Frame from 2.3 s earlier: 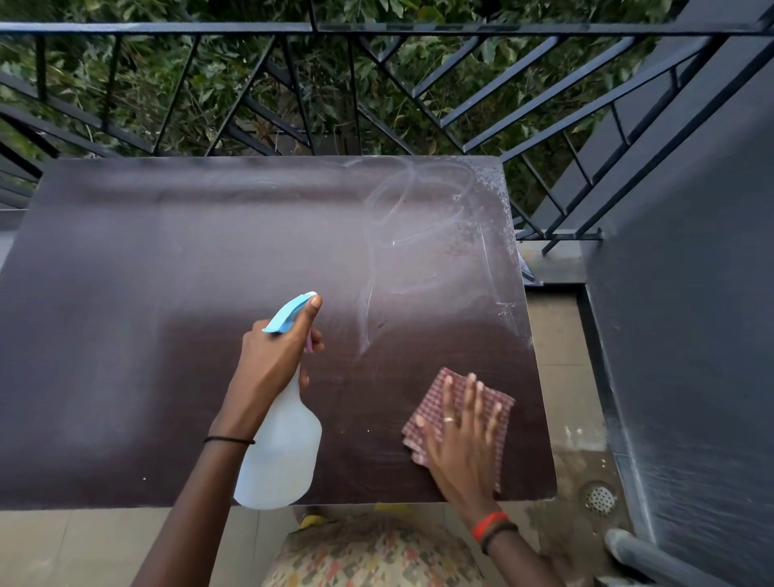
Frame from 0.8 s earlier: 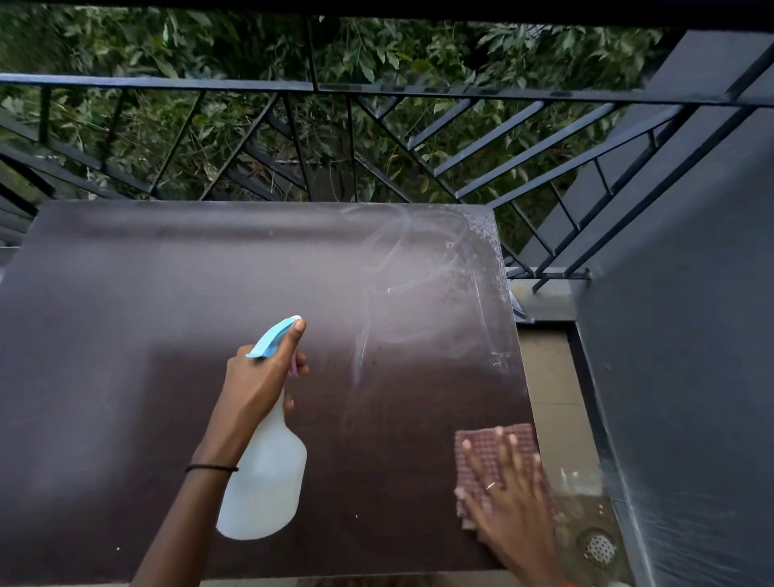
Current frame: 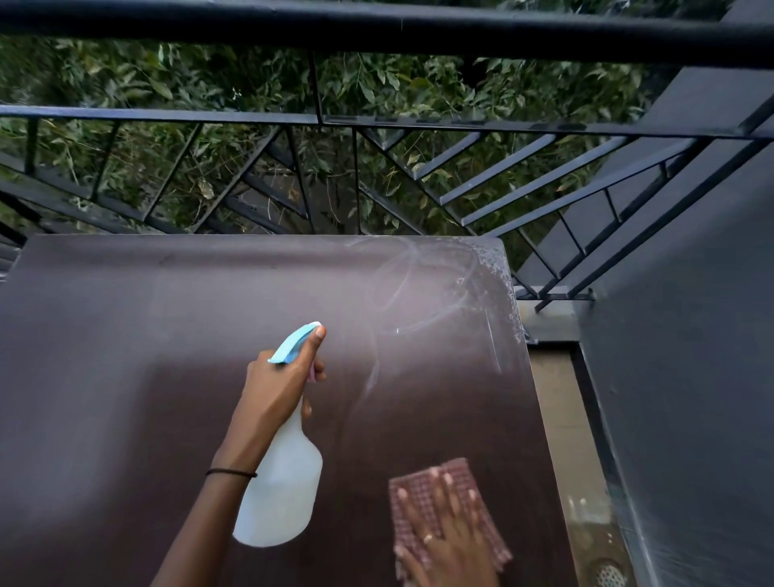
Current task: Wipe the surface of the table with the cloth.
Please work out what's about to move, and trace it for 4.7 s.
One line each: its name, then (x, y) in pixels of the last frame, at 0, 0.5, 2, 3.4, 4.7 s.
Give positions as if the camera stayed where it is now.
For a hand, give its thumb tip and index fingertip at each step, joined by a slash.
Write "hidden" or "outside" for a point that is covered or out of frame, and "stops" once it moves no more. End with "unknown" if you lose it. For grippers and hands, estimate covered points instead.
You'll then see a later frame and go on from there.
white spray bottle with blue top: (281, 458) (310, 429) (348, 409) (265, 351) (237, 344)
red checkered cloth: (445, 520) (419, 384) (503, 340) (365, 296) (418, 344)
left hand: (322, 324)/(317, 374) (357, 309)/(349, 361) (405, 303)/(389, 345) (303, 245)/(298, 292) (265, 242)/(266, 289)
right hand: (409, 537)/(418, 483) (378, 395)/(394, 352) (469, 327)/(489, 300) (328, 317)/(338, 279) (383, 362)/(392, 324)

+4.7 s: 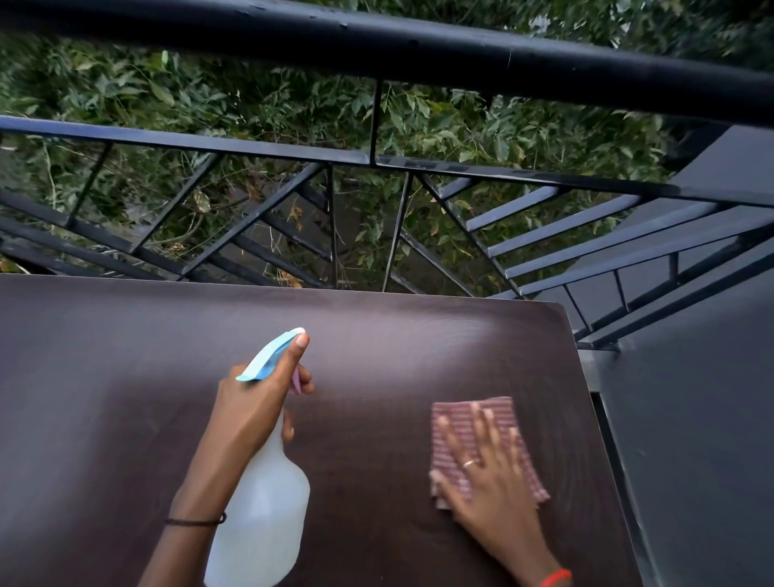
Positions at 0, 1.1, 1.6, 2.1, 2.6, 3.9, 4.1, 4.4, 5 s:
white spray bottle with blue top: (262, 484) (274, 542) outside outside outside outside outside outside outside
red checkered cloth: (483, 453) (586, 494) (462, 549) (496, 495) outside outside outside outside outside
left hand: (306, 332)/(300, 389) (329, 374)/(317, 434) (337, 410)/(322, 475) (363, 511)/(344, 565) (393, 573)/outside outside outside outside outside
right hand: (438, 475)/(447, 420) (536, 473)/(563, 427) (406, 583)/(426, 504) (436, 522)/(457, 458) outside outside outside outside outside

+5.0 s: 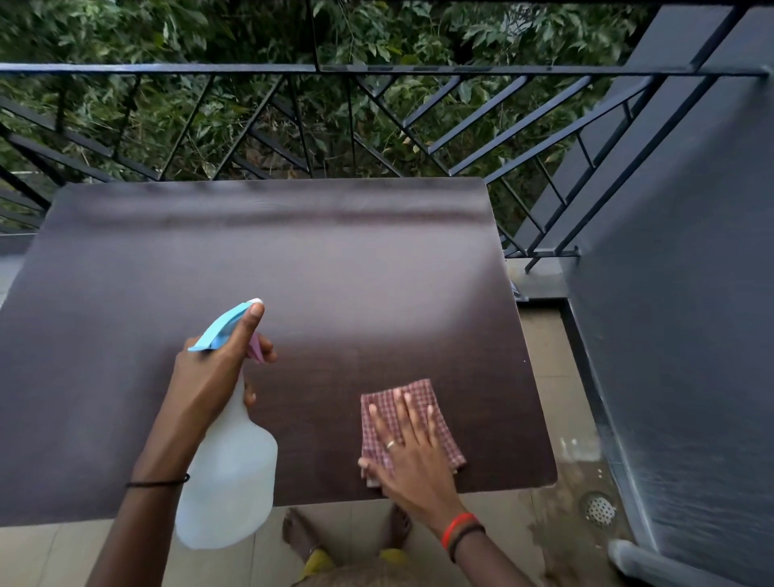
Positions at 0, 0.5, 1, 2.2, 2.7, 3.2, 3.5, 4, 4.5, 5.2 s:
white spray bottle with blue top: (230, 445) (150, 450) (98, 439) outside outside outside (20, 358) (71, 319) (80, 294) (71, 291)
red checkered cloth: (406, 432) (487, 366) (364, 454) (351, 338) (265, 445) (259, 324) (259, 439) (315, 266) (340, 349) (255, 289)
left hand: (260, 298)/(263, 351) (182, 306)/(190, 360) (140, 299)/(152, 349) (27, 311)/(52, 361) (21, 297)/(49, 345) (21, 276)/(45, 327) (46, 233)/(66, 286) (88, 206)/(107, 258) (94, 187)/(114, 237) (82, 189)/(103, 235)
right hand: (364, 454)/(377, 404) (441, 367)/(465, 336) (314, 480)/(346, 425) (308, 341)/(338, 313) (232, 463)/(253, 414) (216, 340)/(242, 301) (241, 462)/(243, 421) (275, 275)/(300, 248) (310, 359)/(322, 327) (221, 321)/(226, 281)

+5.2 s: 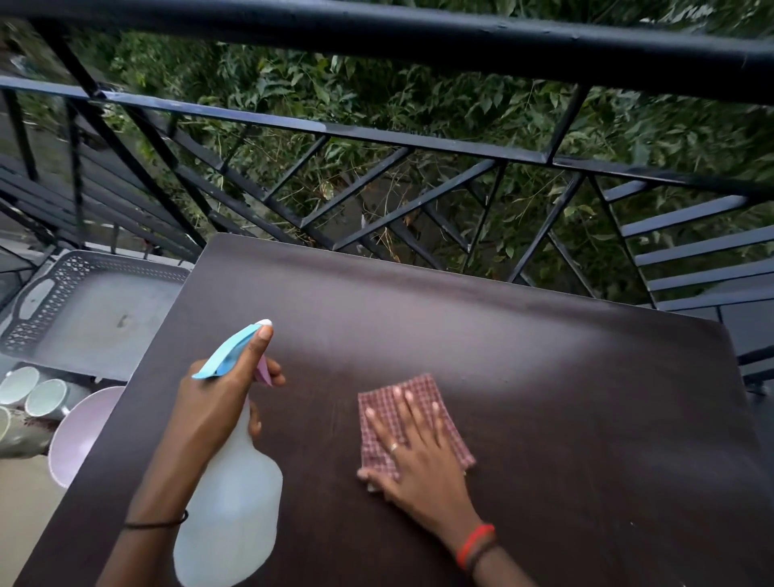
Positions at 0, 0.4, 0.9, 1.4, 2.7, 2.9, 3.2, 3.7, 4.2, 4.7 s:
white spray bottle with blue top: (232, 476) (202, 504) (103, 584) outside outside outside outside outside outside outside
red checkered cloth: (409, 431) (506, 329) (321, 480) (350, 398) outside (465, 548) (261, 560) (390, 572) outside (219, 460)
left hand: (268, 323)/(272, 371) (233, 346)/(242, 397) (140, 399)/(160, 452) (26, 463)/(57, 524) outside outside outside outside outside outside
right hand: (364, 469)/(375, 409) (464, 323)/(490, 292) (280, 546)/(292, 468) (300, 419)/(328, 370) outside (399, 527)/(449, 483) outside/(233, 521) (326, 565)/(368, 505) outside (157, 483)/(196, 429)

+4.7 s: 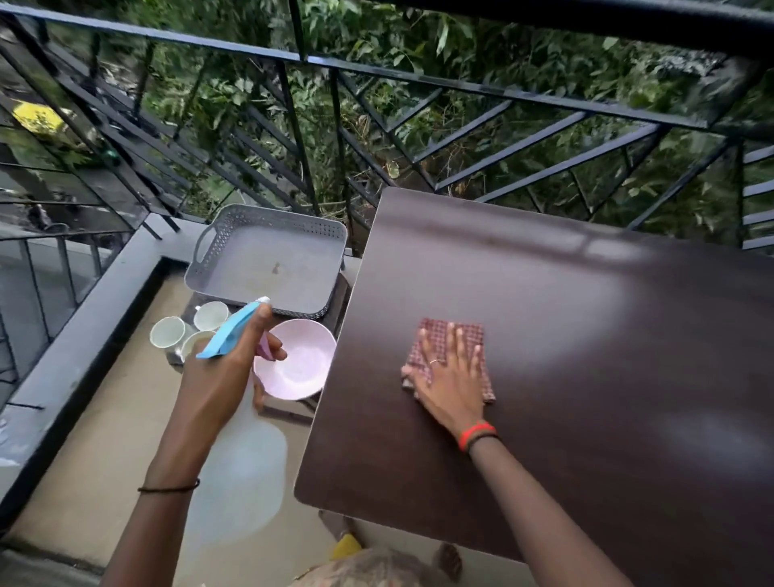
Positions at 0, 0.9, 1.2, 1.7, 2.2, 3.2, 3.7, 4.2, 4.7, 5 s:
white spray bottle with blue top: (239, 438) (249, 336) (279, 304) (284, 286) (271, 295) (281, 293) (224, 252) (203, 231) (222, 244) (222, 246)
red checkered cloth: (449, 359) (421, 296) (399, 349) (473, 231) (394, 299) (442, 366) (413, 301) (290, 238) (285, 256) (286, 261)
left hand: (262, 297)/(267, 352) (282, 224)/(281, 269) (310, 193)/(306, 238) (312, 179)/(308, 224) (287, 190)/(290, 232) (277, 202)/(294, 224) (209, 178)/(233, 195) (194, 174)/(212, 196) (216, 208)/(220, 211) (221, 214)/(222, 219)
right hand: (401, 376)/(417, 338) (385, 301)/(405, 274) (369, 372)/(382, 332) (440, 233)/(458, 209) (374, 336)/(366, 300) (437, 359)/(458, 348) (410, 301)/(418, 296) (285, 234)/(295, 235) (279, 248)/(294, 254) (284, 257)/(296, 259)

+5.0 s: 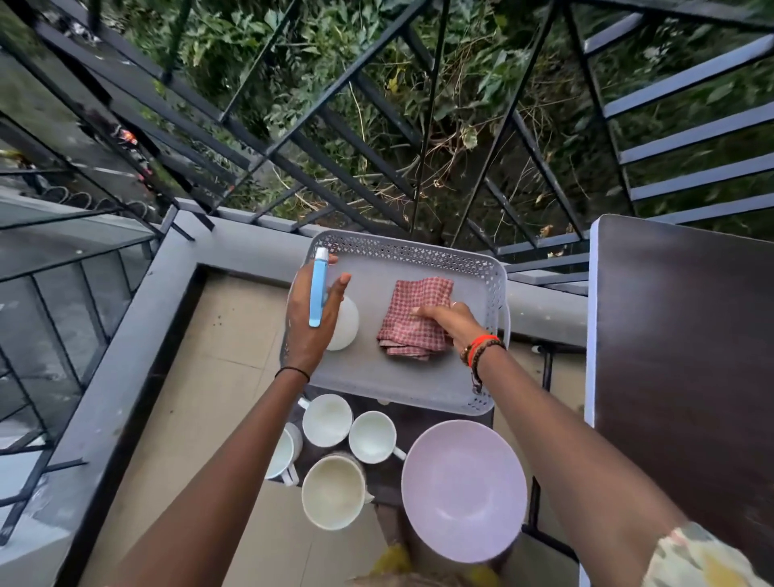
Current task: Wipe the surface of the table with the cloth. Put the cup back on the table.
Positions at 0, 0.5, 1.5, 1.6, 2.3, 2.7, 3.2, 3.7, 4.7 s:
small white cup: (283, 450) (283, 450) (272, 447) (272, 446) (210, 453) (227, 455) (233, 437) (239, 425) (659, 483)
small white cup: (373, 437) (373, 437) (373, 437) (373, 437) (371, 437) (375, 430) (370, 431) (377, 426) (732, 507)
left hand: (344, 274)/(332, 271) (348, 315)/(301, 279) (304, 447)/(252, 422) (301, 448)/(258, 431) (246, 455)/(191, 442) (260, 457)/(215, 446) (266, 441)/(218, 424) (277, 428)/(230, 402) (649, 506)/(626, 432)
right hand: (413, 314)/(424, 311) (452, 327)/(454, 317) (381, 482)/(368, 418) (386, 477)/(369, 418) (379, 453)/(368, 400) (369, 453)/(375, 396) (351, 456)/(379, 400) (359, 451)/(389, 391) (736, 543)/outside

